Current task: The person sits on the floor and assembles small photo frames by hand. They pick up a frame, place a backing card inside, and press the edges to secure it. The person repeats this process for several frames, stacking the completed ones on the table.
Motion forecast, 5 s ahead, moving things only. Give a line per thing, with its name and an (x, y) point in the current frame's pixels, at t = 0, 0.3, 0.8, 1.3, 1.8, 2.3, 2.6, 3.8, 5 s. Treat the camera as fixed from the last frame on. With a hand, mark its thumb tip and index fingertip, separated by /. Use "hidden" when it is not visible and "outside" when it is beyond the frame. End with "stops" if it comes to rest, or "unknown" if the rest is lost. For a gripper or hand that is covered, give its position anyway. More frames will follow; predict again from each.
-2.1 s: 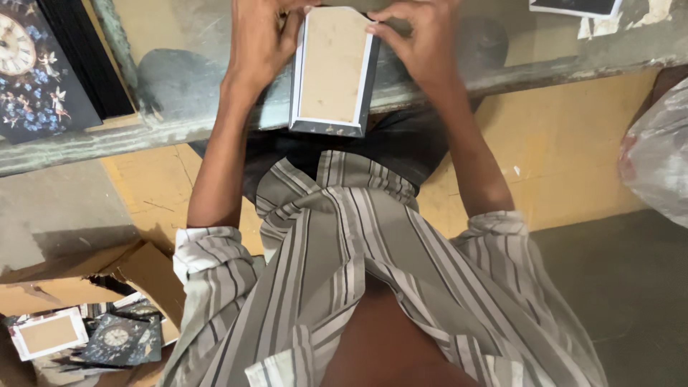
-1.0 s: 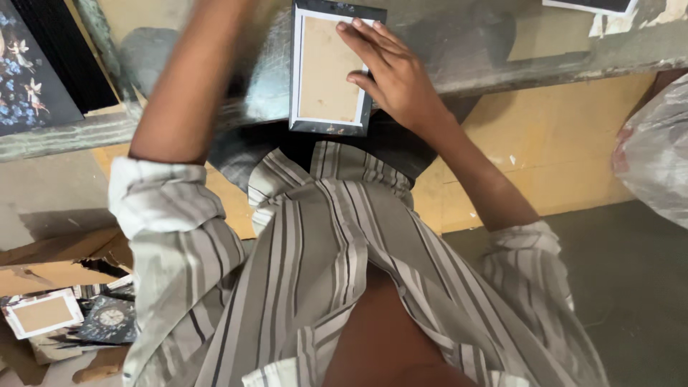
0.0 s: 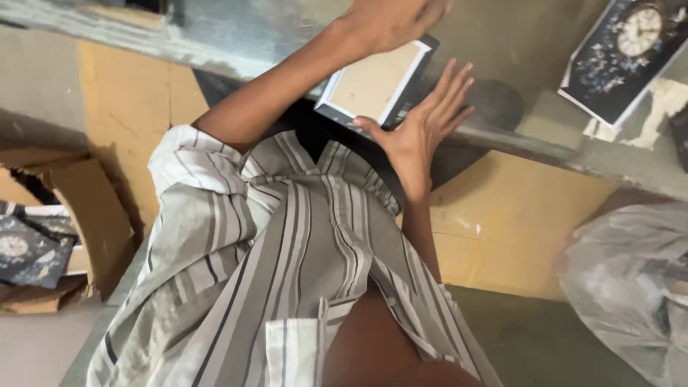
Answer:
clock-print board with dark folded edges: (374, 81) (355, 78) outside stops
clock-print board with dark folded edges: (629, 48) (629, 48) (629, 48) (629, 48) (603, 86) (471, 140) (402, 117) (392, 84) (392, 68)
left hand: (443, 17)/(439, 1) (381, 47)/(368, 39) outside (119, 1)/(84, 21) (262, 32)/outside (402, 135)/(424, 125) (364, 100)/(396, 89) (354, 70)/(381, 58) (378, 99)/(364, 21)
right hand: (354, 119)/(459, 68) (359, 111)/(454, 67) (389, 94)/(449, 61) (518, 91)/(581, 80) (559, 87)/(573, 77) (517, 127)/(507, 118) (442, 126)/(453, 102) (382, 93)/(387, 58) (351, 93)/(402, 36)

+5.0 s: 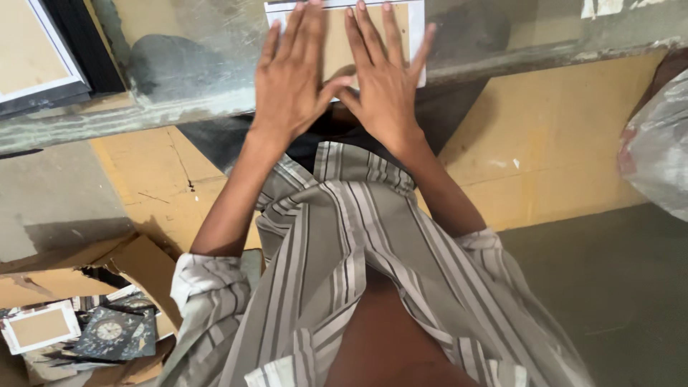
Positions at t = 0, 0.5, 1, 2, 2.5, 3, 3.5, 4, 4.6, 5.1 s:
clock-print board with dark folded edges: (344, 45) (347, 56) (376, 58) (365, 55) (358, 52) (362, 62) (388, 62) (370, 62) (359, 62) (359, 58)
left hand: (352, 79)/(311, 11) (338, 22)/outside (252, 36)/(294, 10) (341, 47)/(356, 24) (272, 37)/(281, 21) (326, 28)/(308, 38) (336, 80)/(331, 78) outside/(338, 36) outside/(346, 7) outside
right hand: (328, 83)/(350, 8) (328, 92)/(401, 10) (400, 116)/(394, 85) (392, 34)/(386, 20) (413, 59)/(464, 13) (353, 124)/(345, 82) (444, 16)/outside outside/(401, 11) (399, 10)/(395, 4) outside/(400, 0)

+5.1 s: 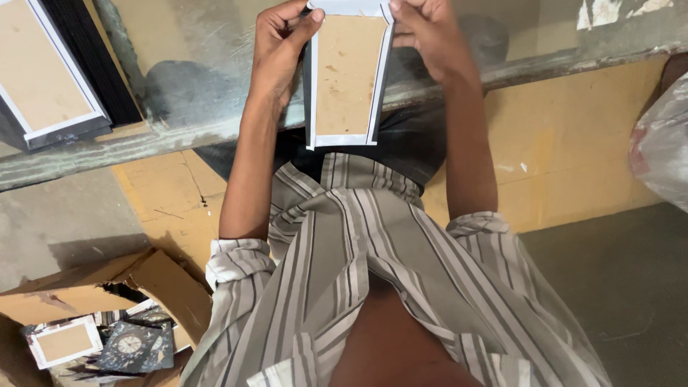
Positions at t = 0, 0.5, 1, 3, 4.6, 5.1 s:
clock-print board with dark folded edges: (346, 71) (347, 72) (345, 72) (343, 91) stops
left hand: (323, 14)/(332, 15) (322, 13)/(330, 14) (320, 11)/(327, 16) (325, 71)/(326, 29) unknown

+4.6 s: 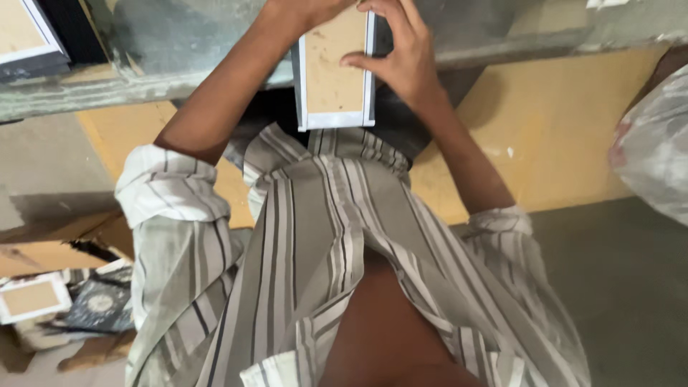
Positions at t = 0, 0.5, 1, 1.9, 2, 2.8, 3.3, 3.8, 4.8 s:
clock-print board with dark folded edges: (335, 59) (339, 54) (343, 50) (373, 36) (372, 32) (350, 32) (346, 36) (350, 51) (346, 55)

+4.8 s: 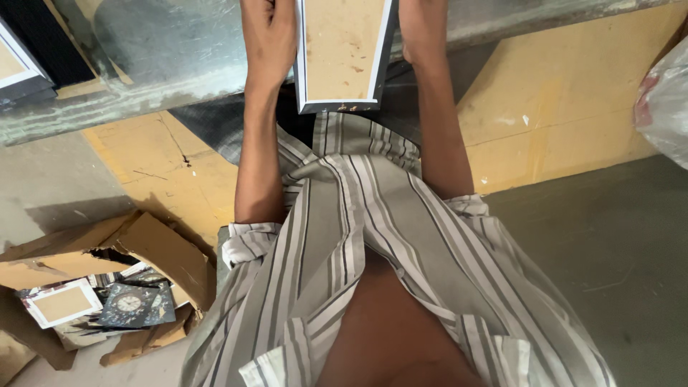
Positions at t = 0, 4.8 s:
clock-print board with dark folded edges: (342, 45) (311, 80)
right hand: outside/(411, 5) (327, 76)/outside

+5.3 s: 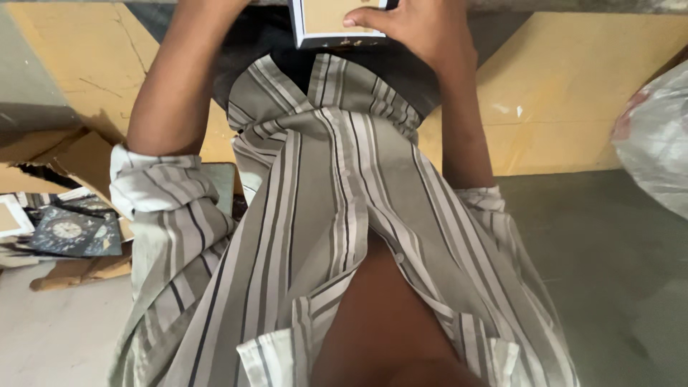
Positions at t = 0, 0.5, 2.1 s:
right hand: (357, 22)/(398, 8) outside outside

